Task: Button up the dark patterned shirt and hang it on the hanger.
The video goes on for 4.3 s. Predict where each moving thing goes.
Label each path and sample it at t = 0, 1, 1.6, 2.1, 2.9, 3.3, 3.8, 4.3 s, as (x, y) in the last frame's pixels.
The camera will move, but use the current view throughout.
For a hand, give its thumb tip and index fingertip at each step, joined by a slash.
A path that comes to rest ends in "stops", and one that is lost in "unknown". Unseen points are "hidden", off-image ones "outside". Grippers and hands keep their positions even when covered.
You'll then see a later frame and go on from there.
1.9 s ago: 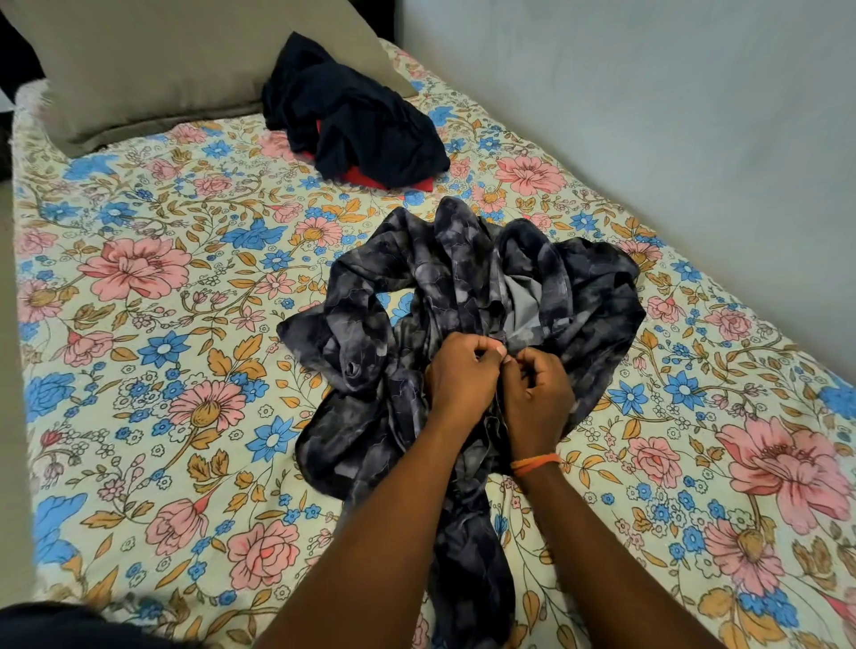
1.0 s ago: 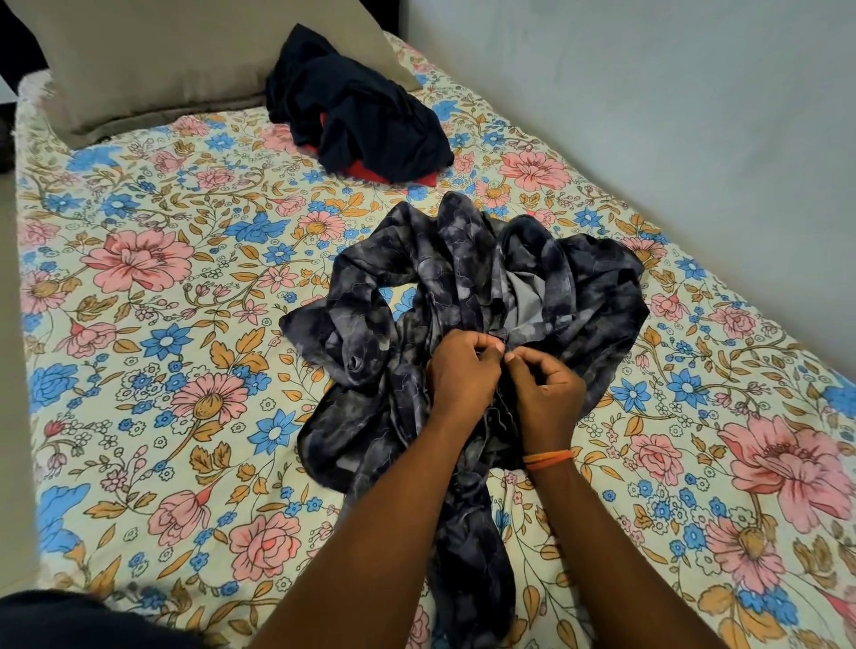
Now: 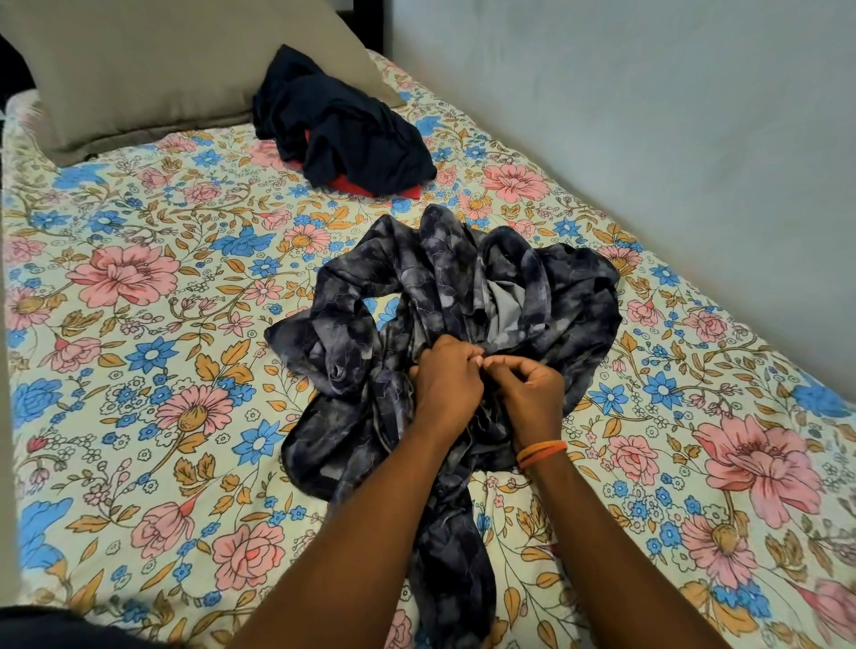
dark patterned shirt: (439, 335) (438, 335) (429, 351) (434, 367) (434, 367) (434, 367) (459, 370) (445, 373)
pale green plastic hanger: hidden hidden outside outside (692, 526) (558, 501) (564, 434) (569, 391)
left hand: (473, 352)/(481, 354) (467, 352)/(473, 363) (510, 393)/(512, 371) (662, 600)/(665, 585) (666, 504)/(656, 512) (522, 437)/(522, 452) (492, 284)/(473, 293) (469, 312)/(446, 314)
right hand: (489, 365)/(485, 362) (489, 365)/(482, 365) (524, 400)/(524, 400) (849, 618)/outside (662, 546)/(650, 527) (562, 471)/(600, 449) (598, 410)/(608, 435) (611, 341)/(612, 373)

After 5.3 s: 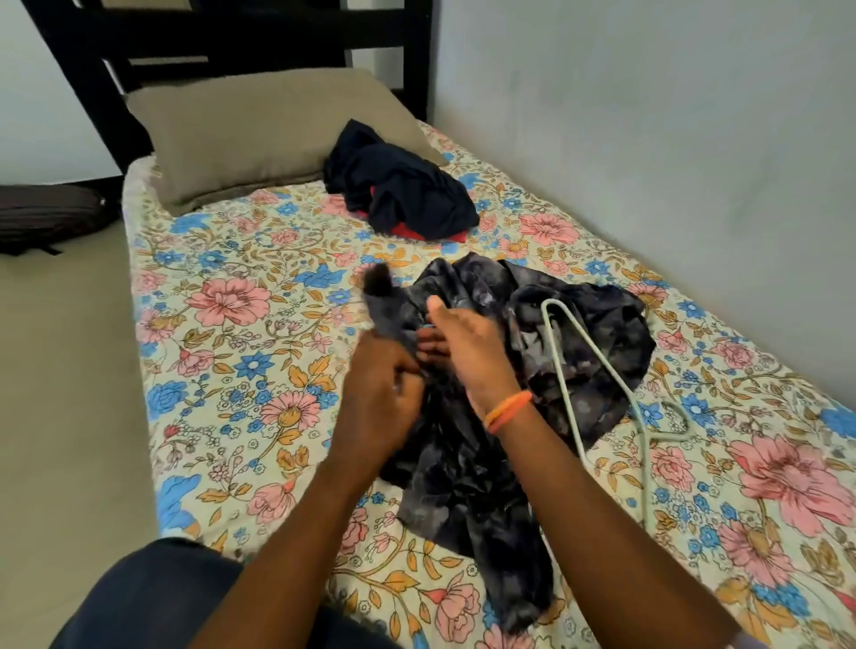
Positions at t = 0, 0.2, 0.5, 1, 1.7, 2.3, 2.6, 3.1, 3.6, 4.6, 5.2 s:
dark patterned shirt: (488, 415) (493, 379) (494, 389) (482, 399) (502, 405) (483, 409) (485, 413) (389, 378) (49, 46) hidden hidden
pale green plastic hanger: (609, 408) (609, 408) (609, 408) (609, 408) (600, 433) (569, 273) (585, 178) (278, 186) outside hidden hidden
left hand: (401, 369)/(405, 368) (426, 442)/(427, 435) (450, 423)/(404, 397) (375, 383)/(388, 386) (542, 344)/(500, 340) (485, 319)/(486, 331) (456, 294)/(433, 312) (138, 127)/(142, 169) outside unknown
right hand: (432, 304)/(431, 339) (419, 334)/(400, 352) (460, 363)/(426, 369) (432, 379)/(431, 392) (618, 412)/(644, 412) (606, 241)/(614, 269) (601, 187)/(605, 228) (327, 249)/(398, 256) outside unknown

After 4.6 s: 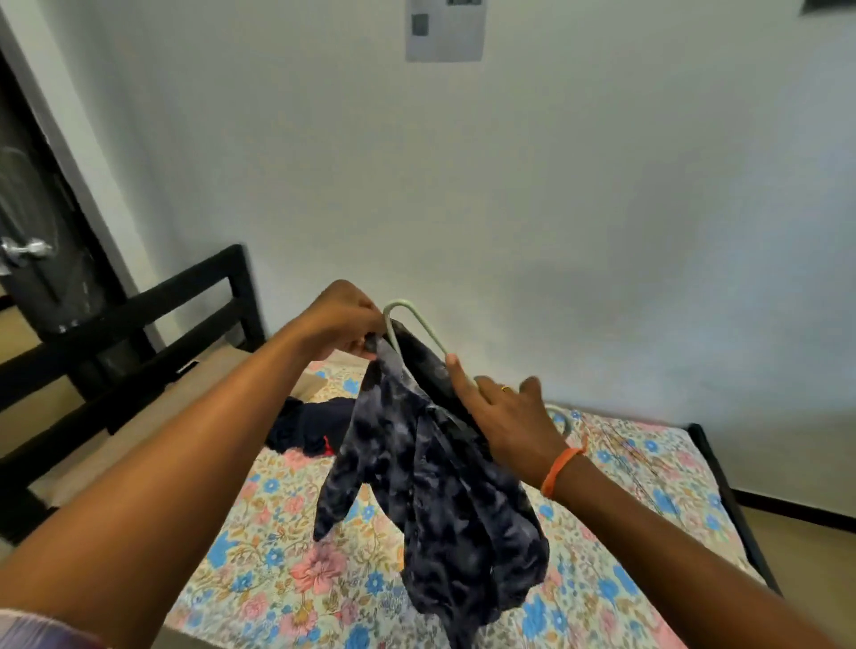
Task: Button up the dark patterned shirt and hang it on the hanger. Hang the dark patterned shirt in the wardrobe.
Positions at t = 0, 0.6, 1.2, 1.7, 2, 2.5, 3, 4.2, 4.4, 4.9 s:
dark patterned shirt: (448, 488) (441, 524) (482, 549) (514, 538) (534, 575) (557, 643) outside hidden hidden hidden
pale green plastic hanger: (448, 375) (465, 395) (502, 432) (552, 420) (577, 421) (696, 497) (797, 605) hidden hidden hidden
left hand: (374, 332)/(378, 339) (375, 343)/(378, 357) (466, 377)/(459, 390) (505, 388)/(499, 373) (531, 399)/(534, 381) (573, 427)/(584, 419) (732, 493)/(745, 506) unknown
right hand: (504, 420)/(462, 354) (530, 437)/(479, 368) (520, 430)/(492, 397) (540, 415)/(557, 410) (570, 413)/(582, 407) (748, 434)/(716, 439) (834, 535)/(800, 521) unknown

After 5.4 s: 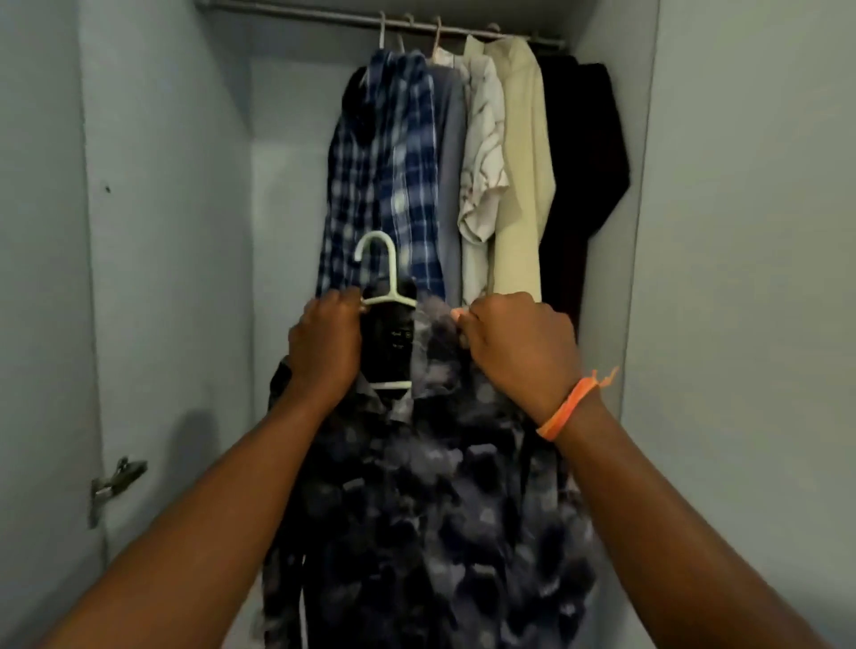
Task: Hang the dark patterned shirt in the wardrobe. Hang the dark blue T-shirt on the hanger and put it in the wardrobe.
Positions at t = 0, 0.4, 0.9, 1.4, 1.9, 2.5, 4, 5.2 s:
dark patterned shirt: (428, 495) (390, 339) (357, 236) (352, 224) (356, 231) (385, 253) hidden hidden
pale green plastic hanger: (392, 314) (343, 194) (347, 68) (339, 55) (337, 54) hidden hidden hidden
left hand: (346, 311)/(352, 305) (314, 198)/(314, 202) (337, 128)/(337, 142) (340, 148)/(335, 150) (333, 156)/(328, 164) (209, 301)/(189, 293) unknown
right hand: (453, 304)/(480, 325) (418, 184)/(431, 187) (396, 73)/(412, 70) (375, 57)/(382, 48) (378, 86)/(386, 78) (248, 287)/(256, 296) unknown

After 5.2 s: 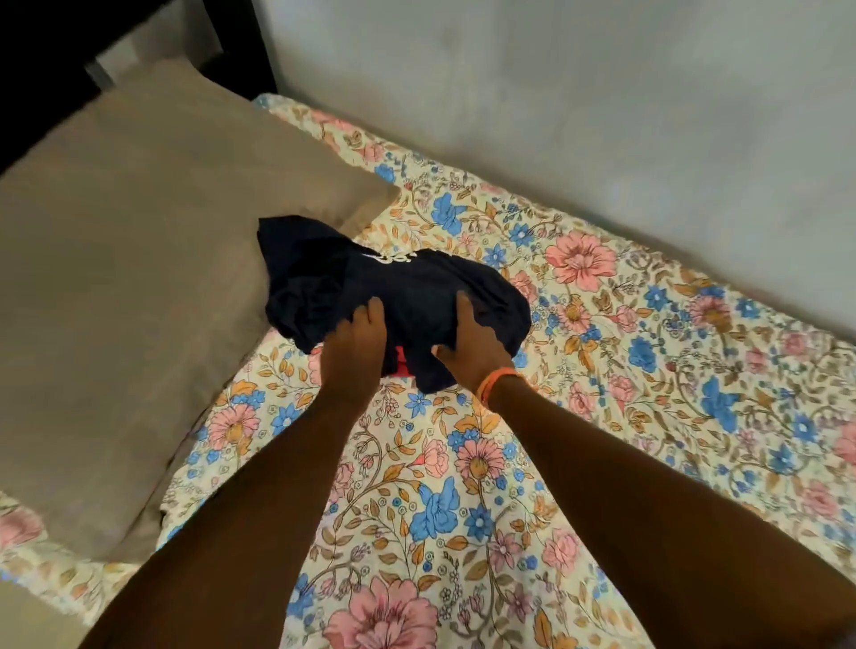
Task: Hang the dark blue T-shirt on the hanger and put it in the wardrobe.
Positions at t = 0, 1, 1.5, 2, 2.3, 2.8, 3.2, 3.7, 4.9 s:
dark blue printed T-shirt: (399, 301) hidden hidden hidden hidden hidden hidden outside outside
red garment: (399, 361) (618, 504) (501, 419) stops

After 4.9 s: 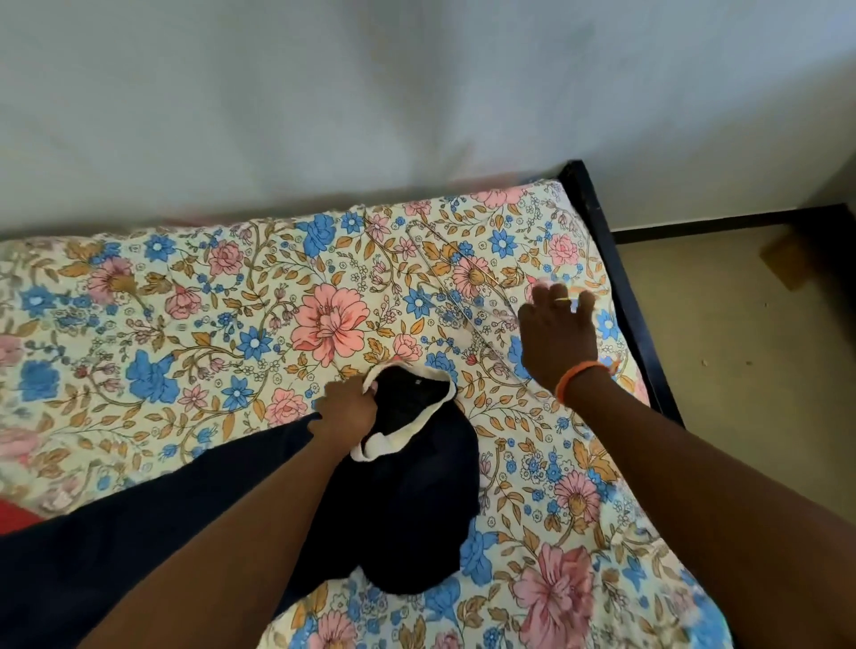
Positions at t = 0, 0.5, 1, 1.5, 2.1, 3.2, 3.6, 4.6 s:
dark blue printed T-shirt: (341, 502) (197, 623) hidden hidden hidden hidden hidden hidden
left hand: (369, 385)/(361, 391) (232, 361)/(259, 346) unknown
right hand: (541, 339)/(539, 320) (574, 279)/(600, 359) unknown

